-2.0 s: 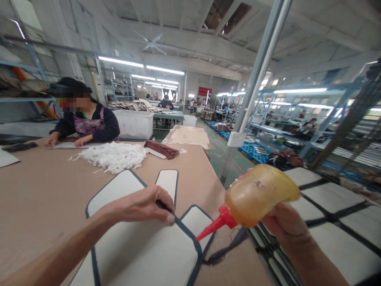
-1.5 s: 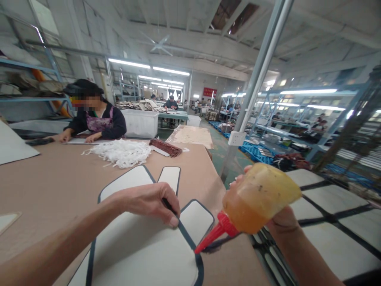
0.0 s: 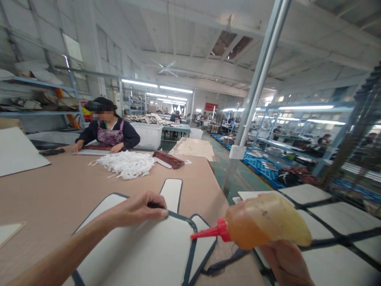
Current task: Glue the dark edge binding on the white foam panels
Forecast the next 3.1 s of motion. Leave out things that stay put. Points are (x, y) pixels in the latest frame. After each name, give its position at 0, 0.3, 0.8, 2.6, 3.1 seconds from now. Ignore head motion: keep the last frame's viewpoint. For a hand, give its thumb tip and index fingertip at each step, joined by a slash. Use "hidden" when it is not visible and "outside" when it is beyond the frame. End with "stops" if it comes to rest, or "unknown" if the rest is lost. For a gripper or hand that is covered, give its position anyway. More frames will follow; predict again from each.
glue squeeze bottle with red nozzle: (260, 222) (255, 221) (253, 230) (255, 223) (243, 210)
white foam panel with dark binding: (137, 250) (136, 253) (136, 254) (155, 226) (156, 222)
left hand: (170, 215)/(160, 222) (166, 212)/(156, 219) (165, 208)/(154, 214) (155, 194)/(149, 204) (152, 195)/(157, 203)
right hand: (259, 225)/(262, 199) (257, 228)/(260, 207) (257, 234)/(251, 214) (256, 231)/(264, 207) (246, 216)/(256, 196)

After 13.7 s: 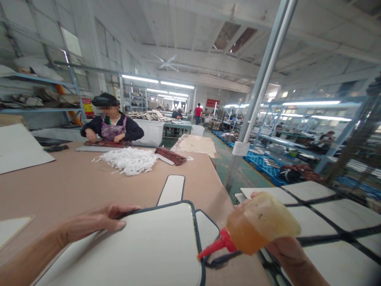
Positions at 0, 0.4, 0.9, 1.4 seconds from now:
white foam panel with dark binding: (137, 250) (139, 247) (139, 249) (147, 233)
left hand: (128, 222)/(145, 210) (130, 220)/(144, 209) (129, 221)/(146, 209) (134, 217)/(149, 203)
right hand: (273, 219)/(259, 196) (274, 220)/(261, 197) (276, 225)/(261, 199) (261, 235)/(267, 202)

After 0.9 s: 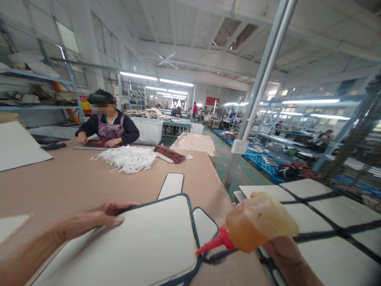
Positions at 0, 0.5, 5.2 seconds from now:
glue squeeze bottle with red nozzle: (256, 223) (258, 221) (218, 196)
white foam panel with dark binding: (137, 246) (145, 230) (161, 226)
left hand: (127, 218)/(144, 207) (132, 215)/(147, 201) (159, 205)/(159, 198)
right hand: (273, 222)/(259, 197) (258, 232)/(265, 200) (220, 204)/(227, 188)

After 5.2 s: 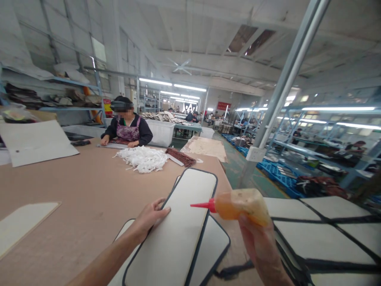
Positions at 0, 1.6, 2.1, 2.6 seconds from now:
glue squeeze bottle with red nozzle: (238, 206) hidden (218, 223) (232, 213)
white foam panel with dark binding: (176, 229) (182, 210) (184, 212) (183, 208)
left hand: (176, 208)/(173, 200) (170, 212)/(167, 202) (172, 214)/(169, 202) (168, 212)/(166, 203)

